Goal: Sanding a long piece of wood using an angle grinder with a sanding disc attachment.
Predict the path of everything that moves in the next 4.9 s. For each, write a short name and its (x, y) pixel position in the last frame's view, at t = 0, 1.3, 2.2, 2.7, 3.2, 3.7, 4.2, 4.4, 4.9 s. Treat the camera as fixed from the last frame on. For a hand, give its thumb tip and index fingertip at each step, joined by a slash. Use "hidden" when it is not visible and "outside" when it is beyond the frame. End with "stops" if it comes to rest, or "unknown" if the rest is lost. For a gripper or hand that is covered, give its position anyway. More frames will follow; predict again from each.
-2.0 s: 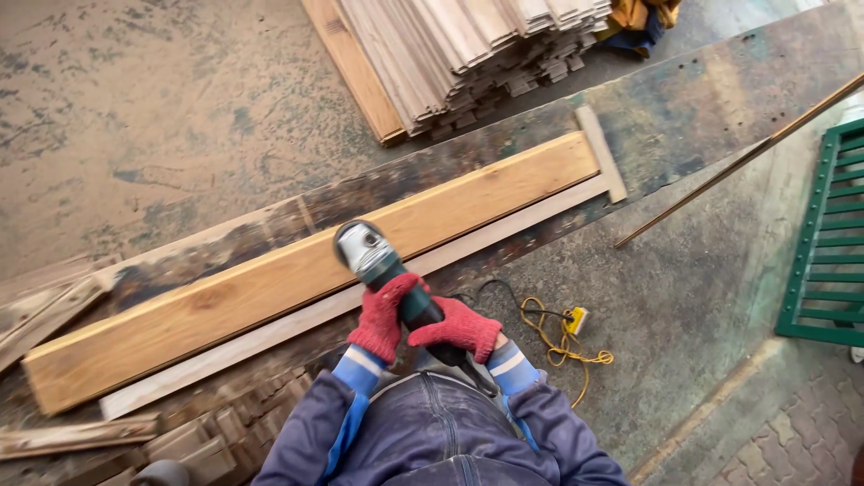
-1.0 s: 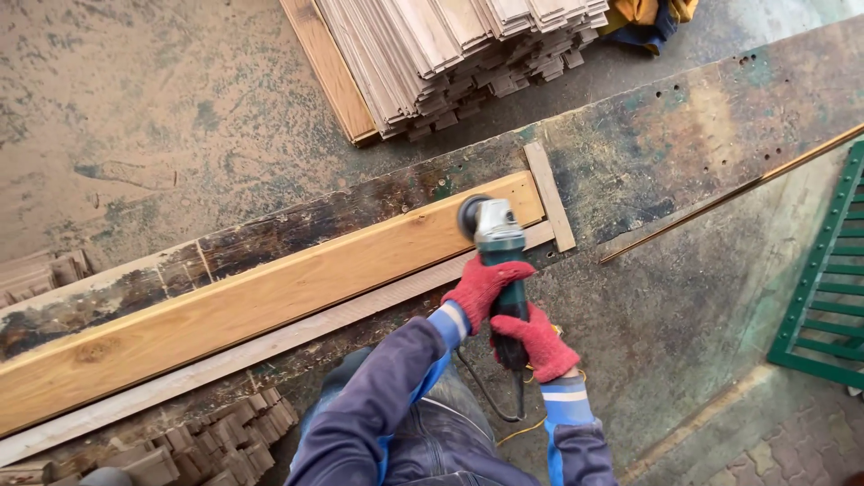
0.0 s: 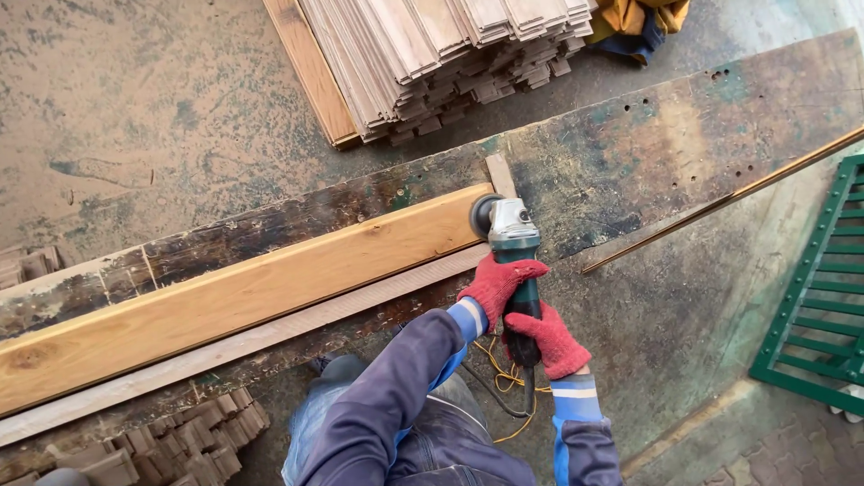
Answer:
green angle grinder with sanding disc: (516, 274) (415, 306) (17, 414) outside (19, 417) (92, 403) (214, 373) (73, 415) outside
left hand: (552, 270)/(526, 258) (419, 310)/(420, 293) (12, 381)/(46, 367) outside (15, 396)/(53, 379) (112, 378)/(133, 370) (192, 383)/(203, 364) (73, 404)/(99, 389) outside
right hand: (504, 319)/(512, 316) (437, 356)/(438, 351) (7, 478)/(46, 442) outside (9, 484)/(56, 445) (64, 479)/(105, 422) (255, 420)/(265, 399) (90, 472)/(108, 446) outside

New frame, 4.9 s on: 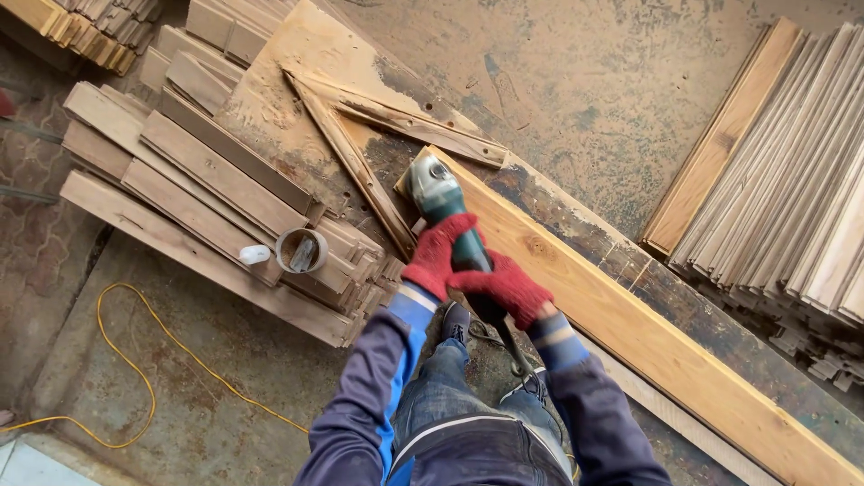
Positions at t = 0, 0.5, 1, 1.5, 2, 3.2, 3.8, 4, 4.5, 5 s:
green angle grinder with sanding disc: (456, 232) (633, 404) (603, 358) outside (672, 412) (747, 473) (702, 429) (749, 460) outside (757, 483)
left hand: (474, 216)/(466, 219) (667, 418)/(644, 396) (616, 356)/(610, 353) outside (693, 412)/(668, 390) outside/(766, 474) (733, 442)/(713, 429) outside/(761, 461) outside outside
right hand: (443, 284)/(461, 277) (603, 460)/(614, 454) (603, 423)/(595, 389) outside (669, 465)/(668, 453) outside (686, 485)/(680, 465) outside outside outside

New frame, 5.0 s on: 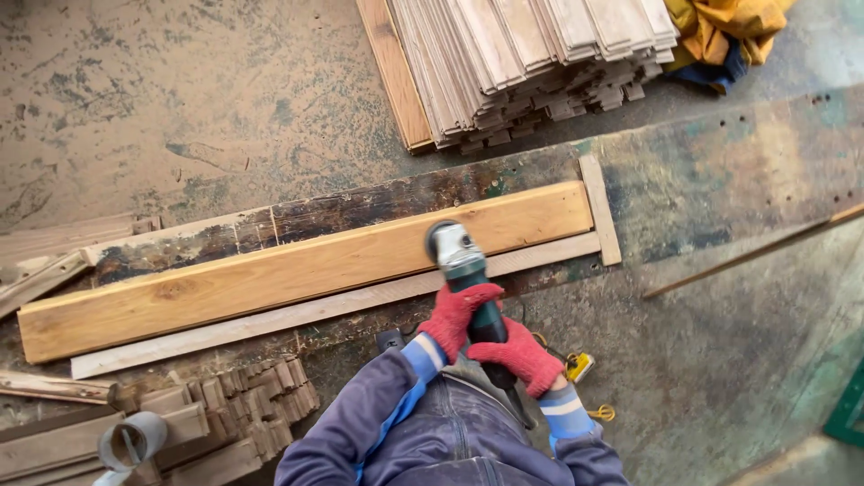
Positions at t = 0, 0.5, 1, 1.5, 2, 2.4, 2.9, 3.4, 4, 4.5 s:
green angle grinder with sanding disc: (474, 296) (461, 296) (626, 268) (525, 282) (653, 260) (773, 283) (756, 281) (713, 262) (664, 219) (648, 201)
left hand: (502, 293)/(488, 285) (491, 287)/(482, 287) (672, 265)/(641, 253) (544, 267)/(525, 268) (688, 261)/(674, 256) (828, 311)/(805, 270) (792, 291)/(784, 272) (743, 276)/(721, 245) (717, 247)/(660, 205) (678, 227)/(636, 188)
right hand: (469, 352)/(484, 337) (465, 356)/(474, 334) (611, 318)/(618, 315) (548, 339)/(546, 312) (628, 312)/(636, 304) (708, 358)/(708, 326) (739, 365)/(691, 323) (696, 323)/(686, 298) (645, 273)/(626, 275) (626, 267)/(615, 255)

